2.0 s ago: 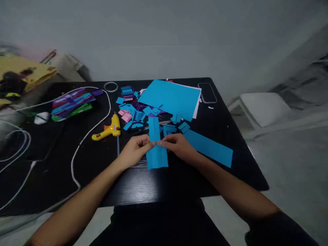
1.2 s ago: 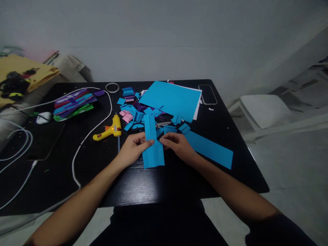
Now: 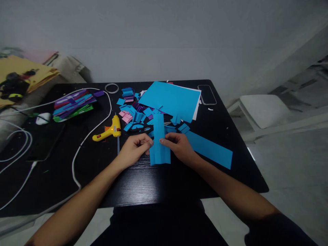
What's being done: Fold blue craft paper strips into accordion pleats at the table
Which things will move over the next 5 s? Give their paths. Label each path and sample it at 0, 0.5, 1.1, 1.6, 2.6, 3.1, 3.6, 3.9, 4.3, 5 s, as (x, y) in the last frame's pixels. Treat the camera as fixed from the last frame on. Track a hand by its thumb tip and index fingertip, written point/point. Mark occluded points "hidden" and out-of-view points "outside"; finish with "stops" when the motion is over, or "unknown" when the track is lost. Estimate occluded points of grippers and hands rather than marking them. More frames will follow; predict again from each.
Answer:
left hand: (154, 143)/(152, 147) (156, 140)/(154, 144) (154, 142)/(155, 141) (149, 142)/(155, 140) (157, 144)/(149, 136) (152, 142)/(152, 141) (150, 138)/(151, 133) (157, 144)/(153, 145) (157, 144)/(154, 148) (156, 141)/(150, 141)
right hand: (159, 140)/(163, 144) (158, 141)/(162, 145) (159, 142)/(163, 143) (163, 142)/(158, 146) (157, 144)/(160, 135) (162, 139)/(162, 135) (160, 140)/(165, 133) (159, 142)/(159, 133) (159, 143)/(157, 142) (159, 143)/(161, 134)

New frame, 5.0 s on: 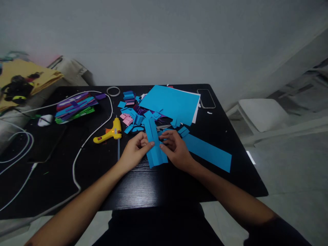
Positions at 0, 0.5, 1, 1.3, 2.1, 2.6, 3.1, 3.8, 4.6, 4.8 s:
creased blue paper strip: (154, 143) (154, 147) (155, 149) stops
left hand: (156, 143)/(150, 143) (155, 147)/(152, 133) (155, 147)/(156, 144) (155, 146)/(157, 144) (155, 147)/(158, 145) (156, 146)/(158, 144) (155, 145)/(157, 142) (156, 148)/(158, 146) stops
right hand: (159, 145)/(162, 137) (158, 146)/(156, 143) (158, 148)/(157, 145) (157, 147)/(159, 144) (157, 150)/(159, 144) (157, 149)/(158, 145) (157, 149)/(158, 145) stops

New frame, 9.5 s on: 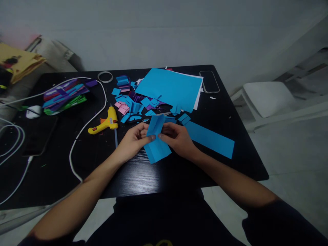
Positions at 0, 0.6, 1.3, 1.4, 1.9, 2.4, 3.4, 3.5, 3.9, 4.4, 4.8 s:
right hand: (157, 136)/(156, 130) (157, 138)/(156, 132) (158, 136)/(158, 134) (157, 138)/(158, 135) (158, 138)/(158, 135) (155, 144)/(155, 135) (158, 136)/(156, 132) (158, 137)/(156, 133) (155, 140)/(156, 134) (157, 138)/(156, 134) (157, 134)/(158, 137)

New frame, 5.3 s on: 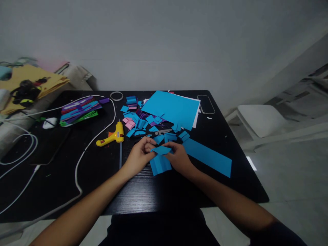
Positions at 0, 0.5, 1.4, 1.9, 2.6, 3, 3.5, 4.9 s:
creased blue paper strip: (160, 157) (161, 157) (162, 155) (164, 157) (164, 158) (163, 159) (159, 162) (161, 147)
left hand: (159, 153)/(156, 145) (161, 152)/(156, 145) (150, 146)/(153, 130) (150, 144)/(156, 135) (148, 144)/(150, 144) (146, 145)/(148, 149) (143, 144)/(146, 148) (156, 149)/(156, 154)
right hand: (160, 150)/(160, 150) (160, 148)/(161, 152) (161, 150)/(159, 151) (163, 151)/(158, 151) (164, 150)/(158, 150) (160, 152)/(157, 139) (158, 156)/(152, 157) (161, 150)/(160, 151)

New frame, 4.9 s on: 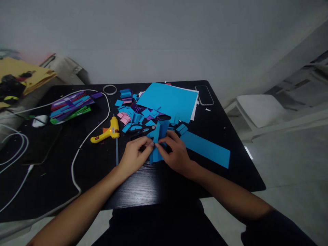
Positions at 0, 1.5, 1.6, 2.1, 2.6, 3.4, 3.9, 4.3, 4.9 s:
creased blue paper strip: (158, 141) (158, 143) (158, 143) (158, 143) (157, 144) (157, 144) (157, 147) stops
left hand: (153, 143)/(153, 149) (156, 143)/(152, 141) (156, 143)/(152, 141) (155, 143)/(152, 140) (154, 142)/(151, 142) (155, 144)/(153, 137) (155, 145)/(153, 139) (156, 146)/(155, 140) (155, 144)/(150, 146)
right hand: (158, 144)/(157, 145) (159, 144)/(155, 143) (159, 145)/(156, 144) (159, 145)/(156, 144) (158, 145)/(155, 144) (159, 145)/(166, 125) (156, 145)/(159, 133) (157, 145)/(156, 140) (155, 144)/(154, 142)

